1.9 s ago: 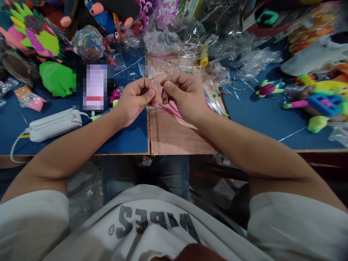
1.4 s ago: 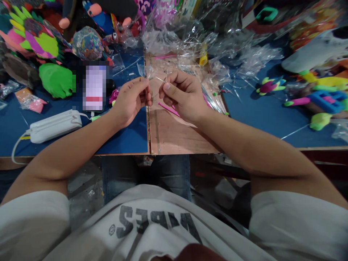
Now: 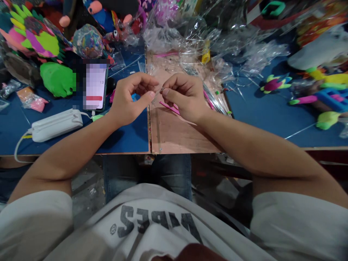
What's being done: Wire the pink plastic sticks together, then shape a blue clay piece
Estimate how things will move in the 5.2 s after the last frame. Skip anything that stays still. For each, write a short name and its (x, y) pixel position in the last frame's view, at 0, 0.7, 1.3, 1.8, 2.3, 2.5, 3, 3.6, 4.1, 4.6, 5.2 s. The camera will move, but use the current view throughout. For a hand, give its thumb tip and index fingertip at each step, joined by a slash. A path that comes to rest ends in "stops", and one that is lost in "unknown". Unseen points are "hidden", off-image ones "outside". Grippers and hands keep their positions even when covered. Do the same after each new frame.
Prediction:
left hand: (158, 93)/(154, 87) (159, 94)/(154, 89) (160, 92)/(153, 92) (161, 90)/(152, 93) (162, 91)/(154, 94) (162, 90)/(154, 93) (162, 92)/(152, 99) (163, 93)/(154, 92) (159, 94)/(162, 93) (159, 94)/(163, 95) (159, 98)/(154, 97)
right hand: (159, 91)/(165, 96) (159, 93)/(165, 98) (154, 102)/(164, 101) (160, 96)/(159, 93) (160, 94)/(160, 96) (162, 94)/(160, 94) (158, 99)/(157, 97) (157, 96)/(161, 97) stops

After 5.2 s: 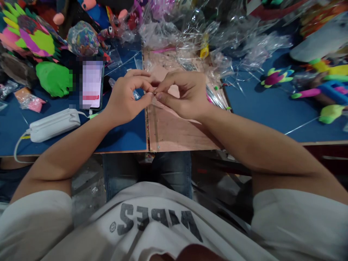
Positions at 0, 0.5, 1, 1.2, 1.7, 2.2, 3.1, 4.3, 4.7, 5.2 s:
thin bent silver wire: (154, 93) (155, 89) (157, 91) (156, 92) (155, 91) (155, 90) (158, 91) (156, 84) (157, 88) (155, 86)
left hand: (156, 95)/(150, 95) (160, 87)/(151, 87) (159, 92)/(151, 92) (161, 90)/(152, 91) (159, 90)/(150, 92) (158, 89)/(148, 92) (161, 94)/(150, 93) (156, 86)/(153, 89) (157, 90)/(153, 93) (152, 86)/(151, 87)
right hand: (153, 94)/(157, 96) (157, 91)/(157, 89) (159, 91)/(156, 91) (159, 91)/(156, 91) (160, 90)/(155, 92) (159, 88)/(155, 94) (154, 94)/(161, 97) (166, 82)/(167, 90) (163, 87)/(165, 95) (158, 85)/(162, 90)

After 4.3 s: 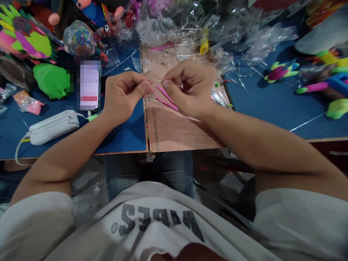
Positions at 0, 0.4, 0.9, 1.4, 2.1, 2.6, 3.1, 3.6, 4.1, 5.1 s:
thin bent silver wire: (153, 83) (155, 87) (152, 86) (152, 82) (151, 88) (152, 91) (154, 86) (157, 92) (155, 91) (151, 86)
left hand: (154, 86)/(150, 88) (154, 90)/(151, 92) (150, 85)/(149, 87) (152, 88)/(148, 79) (153, 91)/(151, 87) (154, 89)/(150, 89) (156, 87)/(149, 88) (160, 94)/(150, 96) (161, 96)/(153, 94) (150, 80)/(147, 90)
right hand: (164, 82)/(165, 90) (160, 87)/(163, 94) (155, 85)/(160, 89) (154, 82)/(160, 86) (152, 86)/(158, 94) (151, 89)/(159, 96) (152, 90)/(162, 96) (151, 99)/(162, 104) (154, 94)/(161, 101) (158, 85)/(163, 95)

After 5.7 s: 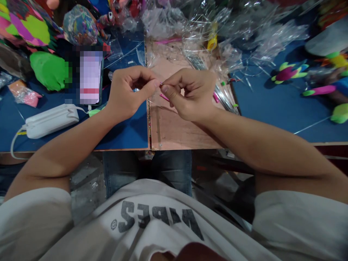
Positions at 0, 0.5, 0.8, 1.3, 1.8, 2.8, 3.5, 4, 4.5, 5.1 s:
thin bent silver wire: (158, 86) (157, 82) (157, 81) (152, 73) (146, 76) (146, 71) (124, 118) (133, 121) (123, 129) (123, 129)
short silver wire piece: hidden hidden hidden hidden (167, 70) (166, 65) (155, 79) (188, 42) hidden hidden
blue clay lump: (134, 89) (134, 89) (134, 89) (134, 89) (134, 89) (134, 89) (134, 89) (134, 89) (134, 89) (118, 103)
left hand: (166, 84)/(155, 88) (161, 80)/(155, 83) (163, 76)/(151, 84) (151, 69)/(148, 76) (148, 63)/(144, 72) (153, 57)/(142, 74) (124, 106)/(125, 106) (128, 112)/(131, 110) (96, 111)/(105, 106) (140, 155)/(134, 120)
right hand: (158, 87)/(163, 96) (159, 82)/(168, 91) (166, 78)/(167, 85) (169, 72)/(169, 81) (170, 70)/(171, 77) (174, 62)/(169, 79) (154, 81)/(157, 88) (186, 45)/(189, 53) (127, 93)/(115, 78) (133, 107)/(117, 95)

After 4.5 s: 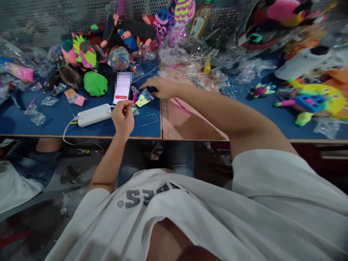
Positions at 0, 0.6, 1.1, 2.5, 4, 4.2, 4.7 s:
blue clay lump: (145, 94) (147, 103) (165, 83) (136, 120) (136, 149) (116, 145) (121, 144)
left hand: (129, 108)/(135, 105) (154, 145)/(152, 118) (154, 143)/(148, 114) (135, 128)/(133, 118) (145, 148)/(145, 136) (125, 148)/(125, 146) (118, 135)/(129, 139)
right hand: (147, 99)/(139, 89) (151, 109)/(141, 99) (167, 93)/(161, 79) (152, 124)/(147, 113) (142, 172)/(141, 142) (153, 145)/(149, 129) (153, 104)/(145, 93)

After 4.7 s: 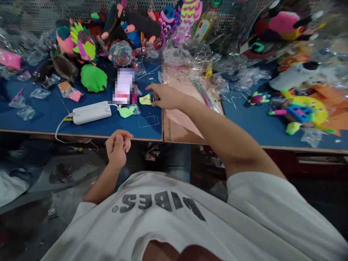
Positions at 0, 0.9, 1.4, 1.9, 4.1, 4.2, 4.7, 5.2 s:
blue clay lump: (124, 146) (148, 153) (150, 161) (157, 171) (159, 184) (161, 184) (160, 177) (156, 173)
yellow clay in clear bag: (146, 99) (160, 138) (159, 144) (165, 153) (181, 170) (183, 169) (174, 165) (174, 161)
left hand: (120, 135)/(130, 140) (174, 157)/(169, 149) (161, 156)/(167, 154) (166, 165)/(171, 163) (170, 177)/(168, 176) (172, 177)/(171, 176) (174, 171)/(170, 172) (167, 167)/(164, 166)
right hand: (154, 104)/(147, 92) (164, 154)/(163, 145) (162, 160)/(161, 150) (168, 168)/(166, 163) (195, 183)/(184, 181) (194, 178)/(185, 176) (179, 171)/(175, 172) (184, 163)/(183, 157)

